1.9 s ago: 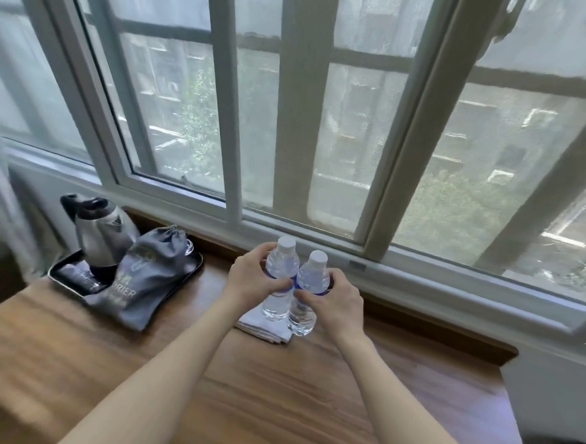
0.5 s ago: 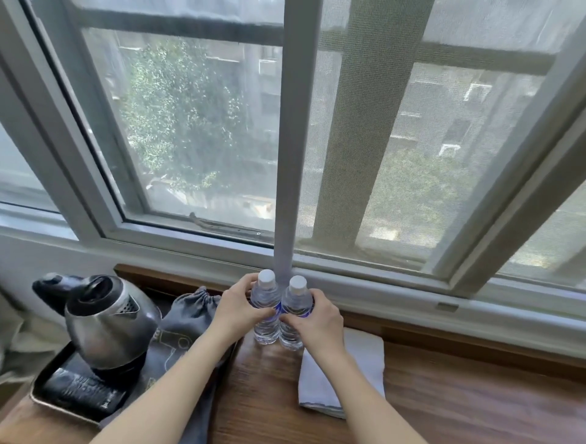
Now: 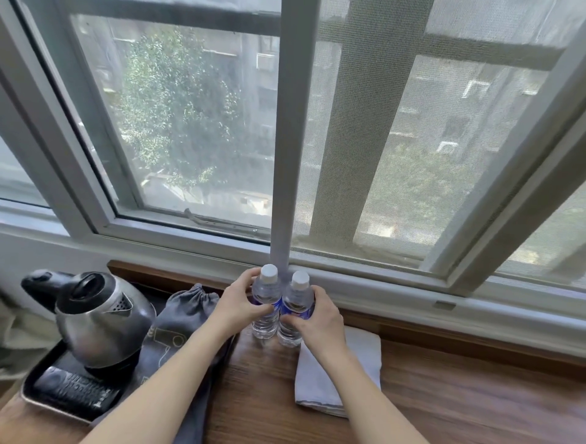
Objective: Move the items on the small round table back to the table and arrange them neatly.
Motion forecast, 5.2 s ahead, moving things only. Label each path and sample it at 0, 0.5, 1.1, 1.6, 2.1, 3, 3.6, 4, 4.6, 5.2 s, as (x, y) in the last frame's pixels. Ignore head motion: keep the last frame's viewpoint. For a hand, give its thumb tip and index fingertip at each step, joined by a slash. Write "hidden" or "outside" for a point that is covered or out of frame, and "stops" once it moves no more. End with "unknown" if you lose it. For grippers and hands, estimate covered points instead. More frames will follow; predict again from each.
left hand: (272, 309)/(269, 273) (273, 316)/(265, 287) (276, 317)/(270, 285) (275, 318)/(267, 282) (257, 337)/(257, 321) outside/(519, 416) outside outside outside outside
right hand: (280, 317)/(302, 292) (279, 318)/(297, 296) (285, 317)/(303, 299) (282, 322)/(301, 301) (288, 338)/(313, 305) outside/(549, 430) outside outside outside outside

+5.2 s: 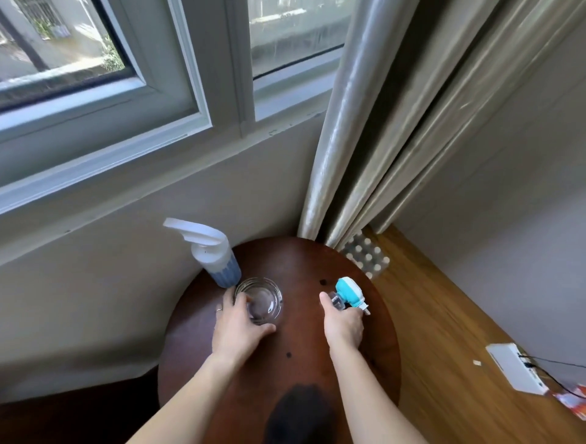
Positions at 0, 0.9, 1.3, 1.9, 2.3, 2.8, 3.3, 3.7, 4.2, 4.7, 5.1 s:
clear glass ashtray: (259, 300) (241, 302) (128, 347) hidden hidden hidden hidden hidden hidden hidden hidden
teal and white plug-in mosquito repellent: (348, 294) (300, 290) (202, 315) hidden hidden hidden hidden hidden hidden hidden hidden
left hand: (277, 329)/(253, 307) (254, 334)/(227, 299) (132, 414)/(84, 351) unknown
right hand: (325, 293)/(350, 309) (279, 309)/(306, 300) (173, 355)/(212, 339) unknown

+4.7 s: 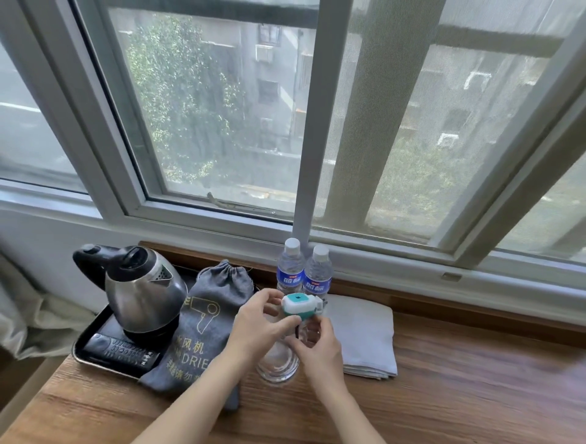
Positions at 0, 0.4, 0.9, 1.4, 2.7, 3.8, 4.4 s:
teal and white plug-in mosquito repellent: (300, 308) (270, 305) (261, 287) (268, 288) (270, 288) (270, 291) (267, 293)
left hand: (298, 322)/(286, 299) (280, 315)/(265, 295) (271, 296)/(253, 283) (281, 296)/(257, 284) (273, 321)/(269, 293) (276, 311)/(270, 278) (246, 348)/(243, 331)
right hand: (284, 339)/(304, 317) (271, 344)/(289, 315) (285, 343)/(299, 318) (286, 339)/(299, 314) (287, 328)/(298, 306) (284, 329)/(295, 308) (283, 334)/(294, 313)

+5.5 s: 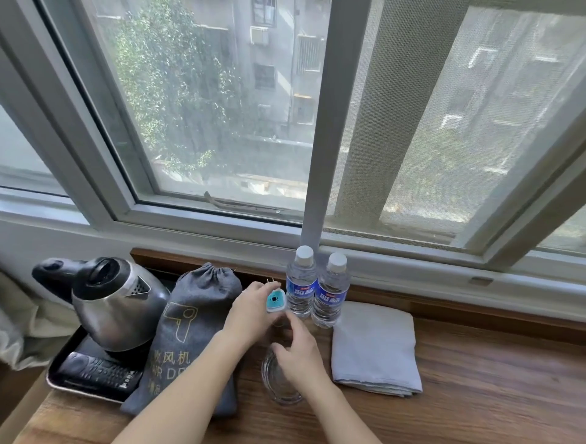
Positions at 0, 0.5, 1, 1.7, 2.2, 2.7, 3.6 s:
clear glass ashtray: (284, 376) (285, 372) (294, 366) (287, 361) (292, 358) stops
black tray with kettle, remote and hair dryer bag: (148, 344) (148, 344) (148, 344) (148, 344) (148, 344) (151, 342) (161, 341)
left hand: (284, 310)/(279, 279) (284, 312)/(281, 287) (280, 318)/(277, 284) (268, 329)/(259, 293) (157, 365)/(127, 362) (114, 356)/(70, 336) (124, 355)/(95, 331)
right hand: (273, 344)/(282, 309) (290, 345)/(295, 318) (312, 339)/(301, 327) (289, 343)/(297, 324) (208, 368)/(234, 328) (189, 376)/(234, 328) (194, 380)/(240, 331)

